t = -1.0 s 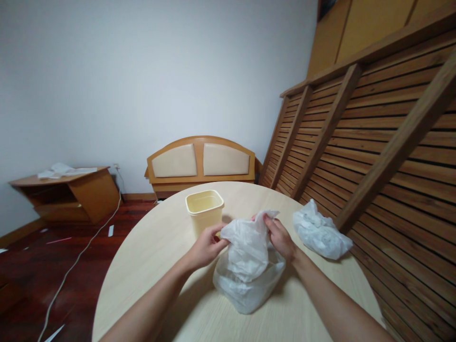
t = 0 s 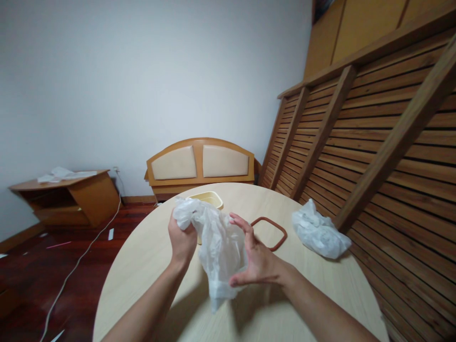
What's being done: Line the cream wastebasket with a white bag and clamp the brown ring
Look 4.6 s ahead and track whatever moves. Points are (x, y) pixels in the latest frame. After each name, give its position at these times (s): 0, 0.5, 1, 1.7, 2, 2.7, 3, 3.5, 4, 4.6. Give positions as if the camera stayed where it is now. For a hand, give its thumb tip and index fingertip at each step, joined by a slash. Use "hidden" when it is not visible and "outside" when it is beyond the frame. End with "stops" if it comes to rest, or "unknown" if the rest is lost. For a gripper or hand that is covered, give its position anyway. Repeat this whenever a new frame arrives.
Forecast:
white plastic bag: (216, 245) (211, 239) (223, 226) (208, 236) (207, 237) (217, 226) (210, 234) (209, 233) (219, 217) (213, 214)
left hand: (198, 212)/(194, 209) (192, 210)/(182, 206) (180, 206)/(176, 205) (178, 204)/(172, 205) (173, 204)/(167, 203) (171, 207)/(166, 206) (173, 207)/(168, 208) (170, 207)/(165, 206) (165, 207)/(161, 205) (171, 208)/(169, 206)
right hand: (230, 287)/(235, 221) (224, 265)/(218, 265) (285, 205)/(282, 208) (239, 253)/(241, 245) (248, 240)/(248, 242) (282, 200)/(286, 202) (247, 237)/(247, 239) (230, 264)/(226, 268) (278, 208)/(275, 214) (246, 227)/(254, 202)

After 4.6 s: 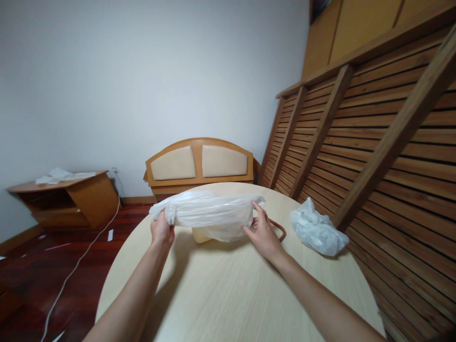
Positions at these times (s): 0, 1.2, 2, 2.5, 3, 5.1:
white plastic bag: (212, 214) (217, 212) (223, 216) (215, 247) (227, 220) (209, 266)
right hand: (245, 226)/(252, 201) (268, 207)/(269, 201) (279, 197)/(279, 198) (229, 273)/(234, 213) (265, 226)/(255, 219) (239, 260)/(250, 250)

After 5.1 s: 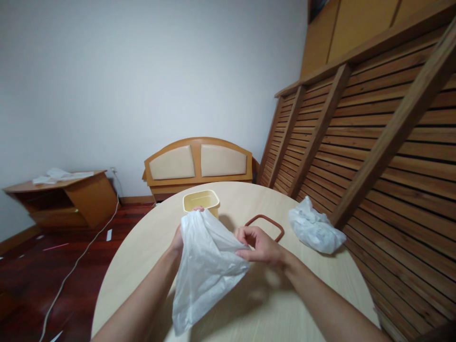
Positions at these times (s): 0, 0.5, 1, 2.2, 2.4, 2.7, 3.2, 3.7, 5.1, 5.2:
white plastic bag: (207, 264) (214, 255) (217, 258) (219, 261) (220, 247) (221, 249) (237, 240) (234, 233) (166, 250) (165, 251)
crumpled white plastic bag: (315, 228) (315, 228) (315, 228) (315, 228) (315, 228) (315, 228) (315, 228) (315, 228) (296, 226) (295, 226)
right hand: (236, 258)/(248, 248) (245, 227)/(251, 223) (241, 238)/(238, 226) (239, 233)/(240, 235) (256, 212)/(256, 213) (263, 209)/(257, 205) (240, 226)/(248, 200) (260, 203)/(259, 204) (293, 216)/(296, 211) (293, 216)/(295, 210)

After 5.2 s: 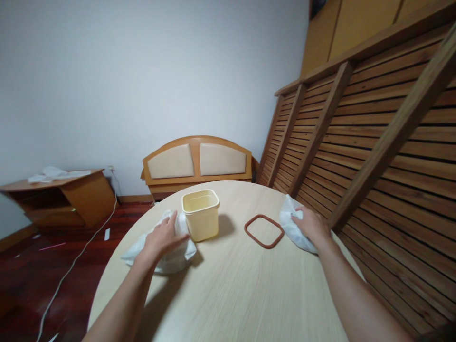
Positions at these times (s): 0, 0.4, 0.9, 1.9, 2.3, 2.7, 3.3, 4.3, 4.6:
white plastic bag: (162, 255) (134, 247) stops
crumpled white plastic bag: (296, 226) (288, 217) (249, 227) (251, 226) (261, 215) (245, 224) (239, 224) (237, 240) (245, 244)
cream wastebasket: (202, 215) (202, 215) (202, 215) (208, 212) (211, 211) (225, 247) (228, 249) (222, 250) (223, 248)
left hand: (185, 233)/(175, 212) (195, 234)/(175, 199) (205, 226)/(178, 200) unknown
right hand: (294, 216)/(296, 210) (290, 201)/(291, 195) (253, 209)/(256, 204) (259, 210)/(259, 207) (276, 204)/(277, 201) (260, 217)/(265, 207) (252, 226)/(248, 214) (240, 260)/(240, 229) (250, 245)/(244, 242)

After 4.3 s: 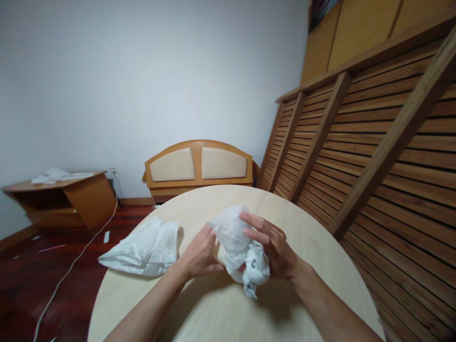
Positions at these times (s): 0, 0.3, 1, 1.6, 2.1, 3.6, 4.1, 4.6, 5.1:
crumpled white plastic bag: (239, 245) (247, 249) (248, 254) (248, 259) (241, 249) (234, 240) (239, 243) (242, 250) (241, 254)
cream wastebasket: (223, 255) (225, 253) (231, 246) (230, 248) (232, 239) (240, 230) (241, 230) (249, 266) (231, 240)
left hand: (226, 266)/(227, 230) (227, 267)/(225, 222) (227, 265)/(227, 222) (227, 269)/(224, 222) (225, 263)/(218, 218) (232, 253)/(236, 228) (230, 249)/(237, 243) (229, 254)/(243, 239) (234, 252)/(239, 247)
right hand: (242, 264)/(242, 234) (252, 249)/(246, 246) (243, 255)/(235, 243) (244, 249)/(241, 248) (246, 241)/(233, 237) (239, 243)/(236, 242) (237, 252)/(236, 240) (244, 248)/(242, 242) (247, 251)/(241, 247)

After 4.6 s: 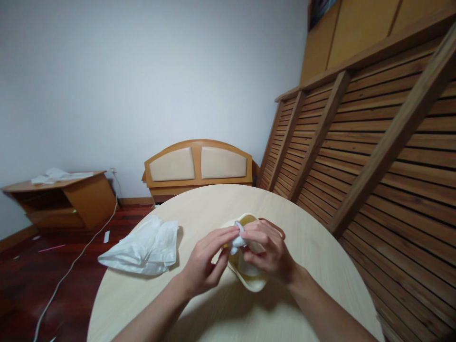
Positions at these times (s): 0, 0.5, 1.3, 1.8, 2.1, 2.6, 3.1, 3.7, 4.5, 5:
crumpled white plastic bag: (241, 247) (239, 251) (238, 244) (240, 242) (242, 245) (236, 236) (242, 225) (236, 219) (234, 214) (231, 200)
cream wastebasket: (248, 263) (230, 238) (225, 234) (227, 240) (228, 243) (228, 242) (221, 237) (226, 251) stops
left hand: (227, 251)/(241, 236) (233, 250)/(238, 244) (224, 237)/(226, 238) (226, 237)/(225, 239) (226, 237)/(226, 239) (214, 227)/(212, 227) (205, 220)/(203, 220) (206, 223)/(208, 219) (224, 202)/(227, 206) (221, 170)/(221, 186)
right hand: (243, 245)/(241, 239) (246, 249)/(239, 244) (245, 237)/(237, 226) (247, 230)/(244, 230) (252, 229)/(247, 230) (252, 231)/(246, 218) (277, 211)/(259, 195) (251, 218)/(245, 214) (244, 222)/(240, 218) (237, 208)/(236, 201)

